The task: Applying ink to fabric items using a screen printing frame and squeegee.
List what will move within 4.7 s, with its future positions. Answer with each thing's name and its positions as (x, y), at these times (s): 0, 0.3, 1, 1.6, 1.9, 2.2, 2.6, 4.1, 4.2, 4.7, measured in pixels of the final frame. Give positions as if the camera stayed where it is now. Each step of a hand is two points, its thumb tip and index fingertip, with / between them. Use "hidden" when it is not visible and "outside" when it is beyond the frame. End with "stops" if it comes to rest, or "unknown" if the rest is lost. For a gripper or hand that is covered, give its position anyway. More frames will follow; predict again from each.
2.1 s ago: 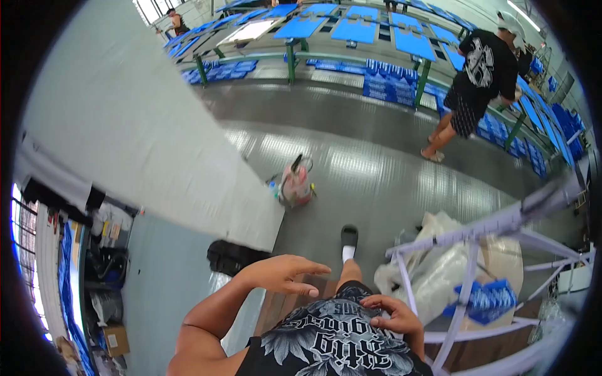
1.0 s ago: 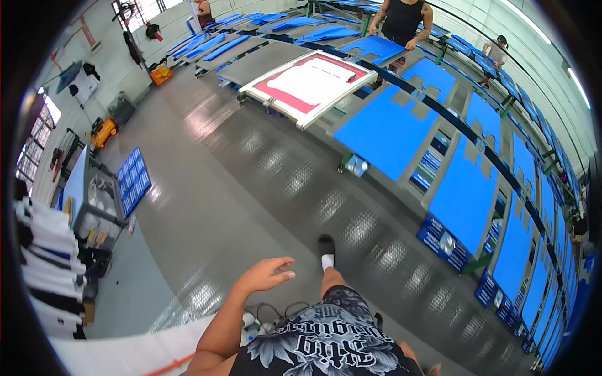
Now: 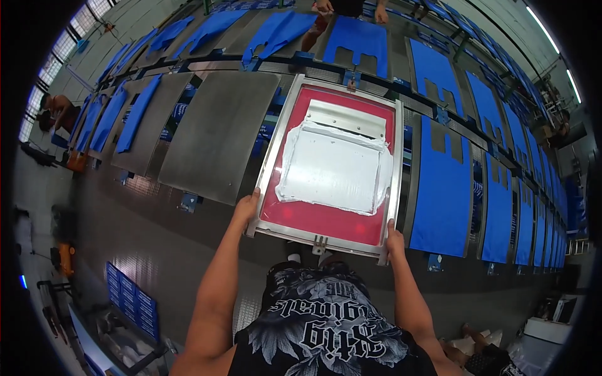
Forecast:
red screen printing frame with metal border: (331, 162) (337, 165) (418, 195) (442, 203) (442, 203) (436, 198) (434, 199) (439, 196) stops
metal-handled squeegee: (346, 119) (350, 119) (442, 144) (464, 167) (468, 166) (461, 164) (457, 167) (440, 168) (439, 176) (464, 227)
left hand: (259, 188)/(254, 200) (264, 201)/(260, 214) (342, 229)/(333, 231) (384, 235)/(373, 242) (385, 239)/(375, 251) (385, 231)/(376, 242) (381, 228)/(372, 241) (443, 225)/(435, 213) (432, 182)/(437, 161) (421, 233)/(428, 222)
right hand: (390, 219)/(385, 231) (415, 231)/(403, 241) (470, 291)/(458, 294) (477, 273)/(465, 284) (478, 253)/(469, 266) (475, 243)/(465, 256) (473, 242)/(466, 254) (471, 179)/(472, 176) (472, 184)/(476, 175) (474, 239)/(472, 228)

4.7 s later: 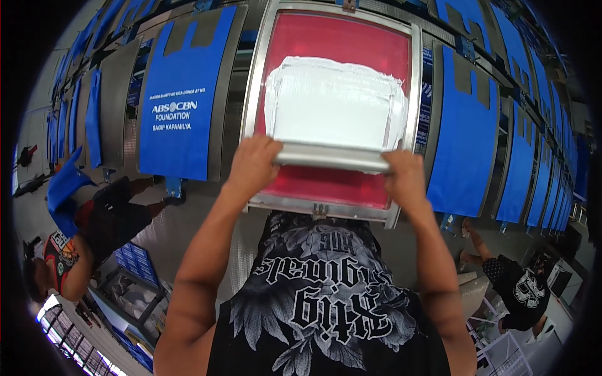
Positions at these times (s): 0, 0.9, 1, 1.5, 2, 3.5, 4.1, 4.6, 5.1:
red screen printing frame with metal border: (333, 106) (333, 106) (333, 106) (333, 106) (333, 106) (331, 106) (330, 106) (327, 112) (435, 139)
metal-handled squeegee: (332, 158) (336, 112) (340, 84) (344, 84) (340, 95) (336, 55) (322, 159) (323, 137) (442, 169)
left hand: (274, 164)/(280, 148) (287, 115)/(288, 107) (293, 85)/(293, 77) (299, 81)/(297, 73) (290, 90)/(294, 84) (324, 228)/(321, 239) (319, 213)/(315, 225) (225, 145)/(214, 140) (361, 161)/(347, 148)
right hand: (394, 174)/(387, 157) (391, 130)/(383, 117) (398, 99)/(390, 88) (399, 98)/(391, 87) (394, 111)/(386, 98) (380, 67)/(366, 53) (370, 173)/(367, 158) (377, 148)/(380, 141) (482, 191)/(482, 179)

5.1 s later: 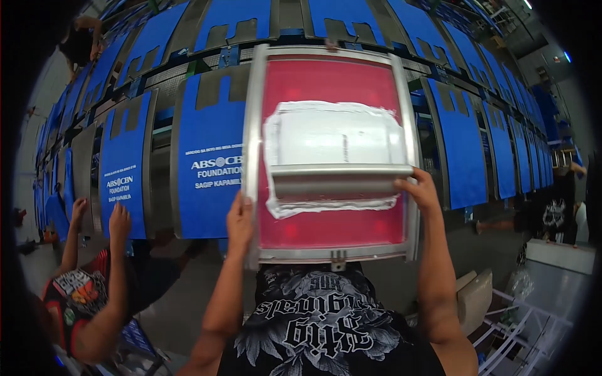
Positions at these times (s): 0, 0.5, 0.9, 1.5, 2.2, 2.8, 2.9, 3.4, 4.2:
red screen printing frame with metal border: (330, 153) (370, 154) (363, 152) stops
metal-handled squeegee: (340, 180) (381, 176) (372, 167) (385, 200) (384, 203) (376, 179) (379, 207) (378, 206) (370, 138)
left hand: (248, 198)/(241, 190) (305, 199)/(295, 194) (298, 185)/(290, 181) (352, 198)/(341, 181) (338, 221)/(343, 204) (330, 192)/(335, 176) (335, 221)/(341, 204) (329, 215)/(337, 199) (336, 143)/(330, 130)
right hand: (397, 184)/(396, 172) (426, 175)/(423, 167) (419, 169)/(415, 160) (427, 196)/(420, 184) (426, 206)/(418, 193) (420, 182)/(410, 171) (418, 209)/(411, 198) (419, 205)/(409, 194) (409, 144)/(402, 136)

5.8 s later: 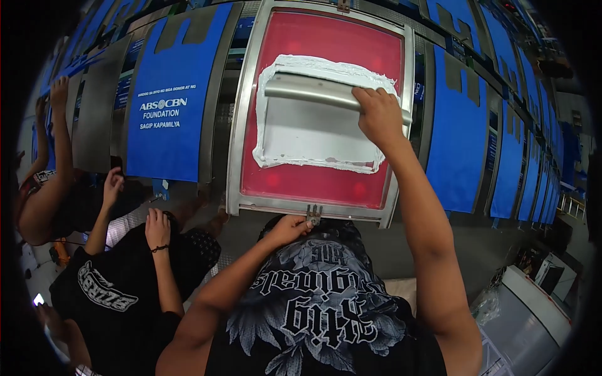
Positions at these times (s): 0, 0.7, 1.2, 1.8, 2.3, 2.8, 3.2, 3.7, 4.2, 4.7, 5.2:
red screen printing frame with metal border: (324, 109) (330, 103) (330, 103) (330, 103) (330, 103) (326, 108) (326, 108) (327, 108) (321, 109) (418, 131) (440, 143)
metal-handled squeegee: (331, 96) (322, 176) (326, 120) (324, 137) (339, 73) (329, 64) (332, 67) (317, 172) (319, 131) (427, 161) (452, 165)
left hand: (310, 225)/(309, 229) (262, 183)/(271, 166) (272, 121)/(272, 107) (267, 137)/(268, 122) (295, 72)/(288, 60) (306, 226)/(292, 236) (321, 230)/(317, 242) (317, 220)/(311, 235) (217, 146)/(209, 143) (342, 159)/(330, 147) (399, 167)/(385, 157)
right hand: (368, 105)/(358, 95) (380, 192)/(374, 177) (392, 138)/(380, 123) (389, 156)/(379, 141) (393, 92)/(384, 80) (392, 81)/(380, 67) (374, 79)/(362, 63) (356, 184)/(350, 169) (372, 143)/(372, 132) (468, 181)/(467, 170) (482, 179)/(481, 171)

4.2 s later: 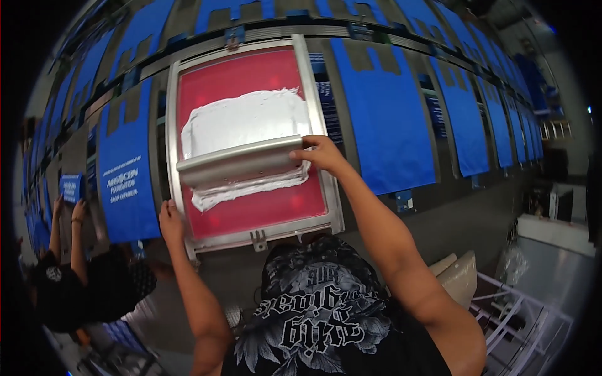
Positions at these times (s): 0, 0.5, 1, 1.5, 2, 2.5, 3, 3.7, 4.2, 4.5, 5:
red screen printing frame with metal border: (248, 142) (347, 127) (381, 130) (374, 131) (373, 128) (373, 128) (373, 128) (373, 128) (373, 128) (373, 128) (358, 131)
metal-handled squeegee: (243, 163) (360, 151) (397, 145) (391, 141) (399, 157) (389, 111) (400, 154) (389, 105) (389, 122) (389, 91) (374, 91)
left hand: (170, 200)/(167, 200) (270, 180)/(261, 173) (333, 168)/(320, 164) (329, 162)/(319, 159) (341, 166)/(323, 153) (357, 121)/(361, 106) (367, 166)/(370, 154) (361, 109)/(354, 100) (357, 130)/(355, 116) (363, 92)/(352, 75) (401, 221)/(397, 229)
right hand: (292, 156)/(294, 145) (413, 152)/(410, 143) (437, 145)/(434, 139) (433, 142)/(429, 136) (438, 154)/(435, 143) (422, 119)/(416, 112) (432, 159)/(426, 146) (425, 112)/(416, 104) (424, 127)/(416, 119) (426, 96)/(413, 89) (414, 93)/(402, 84)

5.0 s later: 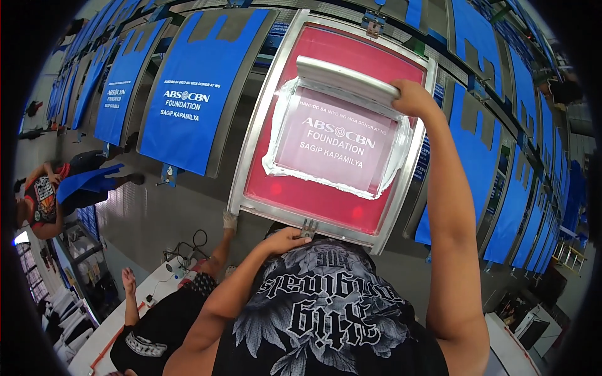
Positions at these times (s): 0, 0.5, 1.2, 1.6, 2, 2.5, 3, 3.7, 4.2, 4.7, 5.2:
red screen printing frame with metal border: (340, 128) (342, 124) (331, 125) (394, 149) (446, 178) stops
metal-handled squeegee: (347, 85) (322, 181) (328, 151) (405, 183) (457, 207) (453, 196) (452, 217) (454, 213) (472, 166) (471, 169) (463, 180)
left hand: (311, 240)/(307, 245) (315, 242)/(307, 254) (226, 144)/(219, 139) (299, 168)/(296, 158) (402, 199)/(393, 188) (399, 186)/(389, 176) (416, 201)/(410, 182) (421, 215)/(433, 204) (451, 157)/(449, 146) (452, 161)/(449, 153) (441, 173)/(442, 160)
right hand: (399, 105)/(391, 90) (363, 202)/(352, 185) (375, 171)/(378, 163) (449, 207)/(449, 196) (485, 225)/(485, 216) (480, 215)/(479, 207) (478, 232)/(480, 222) (475, 228)/(475, 218) (492, 187)/(490, 175) (492, 187)/(488, 177) (484, 199)/(481, 187)

